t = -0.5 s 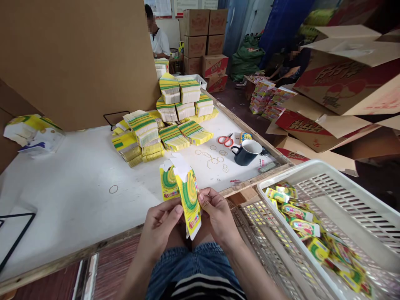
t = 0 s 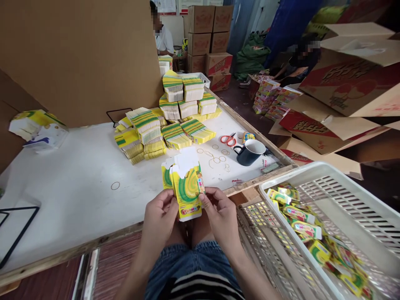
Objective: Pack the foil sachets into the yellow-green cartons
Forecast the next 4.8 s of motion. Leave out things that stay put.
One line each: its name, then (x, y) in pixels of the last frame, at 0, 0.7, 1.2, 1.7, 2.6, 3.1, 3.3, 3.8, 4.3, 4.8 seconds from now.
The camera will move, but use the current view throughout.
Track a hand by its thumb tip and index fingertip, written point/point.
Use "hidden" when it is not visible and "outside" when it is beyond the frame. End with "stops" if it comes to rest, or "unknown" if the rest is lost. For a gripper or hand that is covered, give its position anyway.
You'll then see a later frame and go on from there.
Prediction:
yellow-green carton: (188, 188) (185, 206) (177, 232) (176, 216) (196, 230) (195, 219) (194, 219) (223, 208) hidden hidden
yellow-green carton: (167, 177) (167, 177) (167, 177) (167, 177) (167, 177) (167, 177) (167, 177) (167, 177) (174, 186) (179, 230)
left hand: (184, 197)/(185, 191) (178, 209)/(191, 192) (171, 221)/(186, 212) (179, 209)/(185, 197) (192, 225)/(186, 203) (193, 214)/(192, 193) (193, 214)/(193, 191) (202, 209)/(198, 183) (172, 211)/(181, 199) (171, 224)/(195, 207)
right hand: (200, 194)/(199, 192) (197, 203)/(197, 204) (193, 206)/(186, 195) (194, 204)/(182, 194) (203, 205)/(203, 210) (200, 207)/(194, 193) (199, 206)/(196, 193) (232, 198)/(228, 193) (202, 198)/(195, 203) (186, 232)/(183, 233)

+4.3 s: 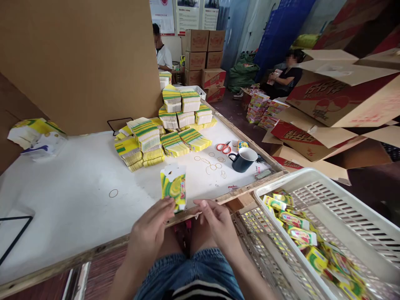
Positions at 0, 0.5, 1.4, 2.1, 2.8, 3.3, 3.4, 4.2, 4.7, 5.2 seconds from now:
yellow-green carton: (174, 188) (180, 225) (174, 224) (186, 211) (190, 235) (191, 228) (191, 228) (201, 222) (304, 228) hidden
yellow-green carton: hidden (169, 184) (169, 184) (169, 184) (169, 184) (169, 184) (169, 184) (169, 184) (171, 186) (181, 202)
left hand: (171, 215)/(180, 203) (171, 224)/(193, 210) (178, 219)/(186, 205) (183, 213)/(174, 197) (189, 229)/(178, 196) (190, 225)/(191, 201) (191, 224)/(190, 200) (195, 223)/(201, 211) (170, 203)/(171, 193) (176, 222)/(170, 197)
right hand: (200, 201)/(193, 207) (186, 232)/(182, 236) (192, 214)/(178, 210) (191, 211)/(189, 212) (199, 207)/(200, 189) (197, 215)/(194, 202) (198, 212)/(194, 201) (206, 209)/(208, 207) (262, 192)/(264, 191) (198, 204)/(196, 207)

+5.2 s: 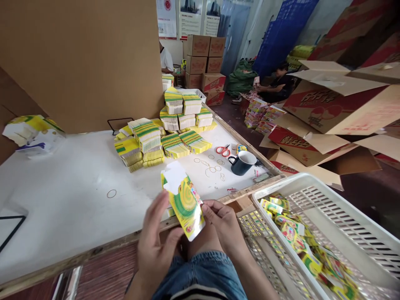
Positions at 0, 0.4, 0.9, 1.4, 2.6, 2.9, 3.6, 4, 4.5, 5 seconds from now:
yellow-green carton: (185, 203) (177, 219) (174, 238) (176, 229) (190, 240) (188, 236) (194, 233) (219, 229) hidden hidden
yellow-green carton: hidden (172, 184) (172, 184) (172, 184) (172, 184) (172, 184) (172, 184) (172, 184) (173, 183) (188, 221)
left hand: (179, 222)/(173, 197) (168, 225)/(182, 202) (169, 225)/(183, 217) (178, 223)/(186, 210) (188, 236)/(180, 222) (186, 227)/(186, 205) (191, 224)/(191, 206) (218, 218)/(225, 208) (169, 206)/(175, 199) (179, 221)/(187, 204)
right hand: (200, 205)/(198, 208) (191, 220)/(186, 224) (186, 223)/(178, 203) (190, 215)/(178, 214) (195, 216)/(191, 225) (198, 210)/(190, 205) (196, 214)/(194, 209) (225, 213)/(224, 213) (217, 201)/(214, 202) (195, 223)/(193, 231)

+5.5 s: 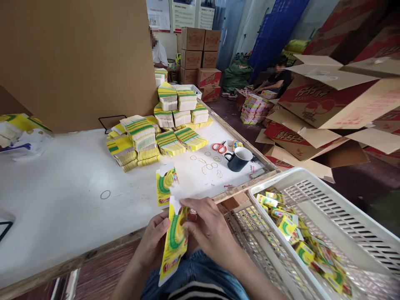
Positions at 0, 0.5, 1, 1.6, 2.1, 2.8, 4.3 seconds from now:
yellow-green carton: (175, 236) (175, 231) (182, 210) (186, 213) (182, 211) (191, 228) (195, 224)
left hand: (173, 217)/(184, 212) (178, 219)/(187, 211) (182, 211)/(180, 196) (184, 209)/(186, 197) (184, 207)/(185, 205) (186, 225)/(185, 202) (191, 224)/(192, 202)
right hand: (189, 222)/(182, 204) (189, 221)/(183, 218) (185, 219)/(184, 205) (187, 214)/(184, 211) (189, 213)/(187, 223) (199, 213)/(194, 198) (201, 204)/(200, 201)

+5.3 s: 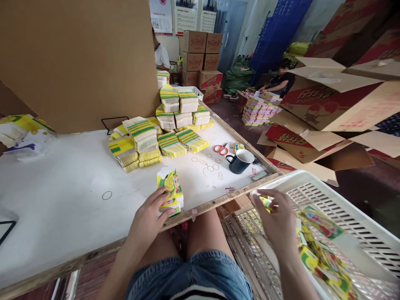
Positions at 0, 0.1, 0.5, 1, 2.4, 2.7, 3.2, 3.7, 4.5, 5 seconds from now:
yellow-green carton: (169, 187) (170, 187) (191, 201) (173, 220) (184, 232) (187, 239) (186, 239) (188, 242) (198, 236) (198, 228)
left hand: (172, 205)/(172, 192) (170, 203)/(173, 198) (186, 226)/(183, 203) (167, 208)/(184, 206) (181, 230)/(180, 212) (184, 235)/(172, 201) (185, 236)/(185, 215) (188, 237)/(186, 218) (191, 225)/(189, 209) unknown
right hand: (256, 194)/(259, 192) (226, 195)/(225, 196) (201, 204)/(198, 212) (189, 212)/(186, 193) (191, 216)/(188, 210) (193, 214)/(192, 205) (191, 230)/(187, 217) (193, 221)/(190, 217) (198, 218)/(196, 213) (196, 218)/(193, 211)

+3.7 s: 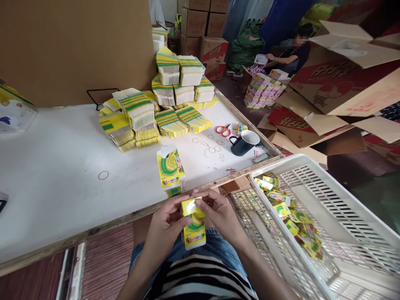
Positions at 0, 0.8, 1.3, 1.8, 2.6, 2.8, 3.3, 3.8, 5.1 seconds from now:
yellow-green carton: (194, 223) (200, 217) (202, 210) (199, 204) hidden hidden hidden hidden hidden
yellow-green carton: (170, 167) (170, 167) (170, 167) (170, 167) (169, 164) (170, 167) (170, 170) (177, 170) (163, 155)
left hand: (192, 217)/(189, 199) (195, 206)/(191, 190) unknown
right hand: (198, 202)/(194, 198) (204, 199)/(200, 194) (203, 200)/(198, 192) (200, 191)/(200, 187) (274, 171)/(273, 168) (215, 174)/(211, 175) (186, 186)/(182, 193) (189, 184)/(185, 189) (175, 184)/(174, 184)

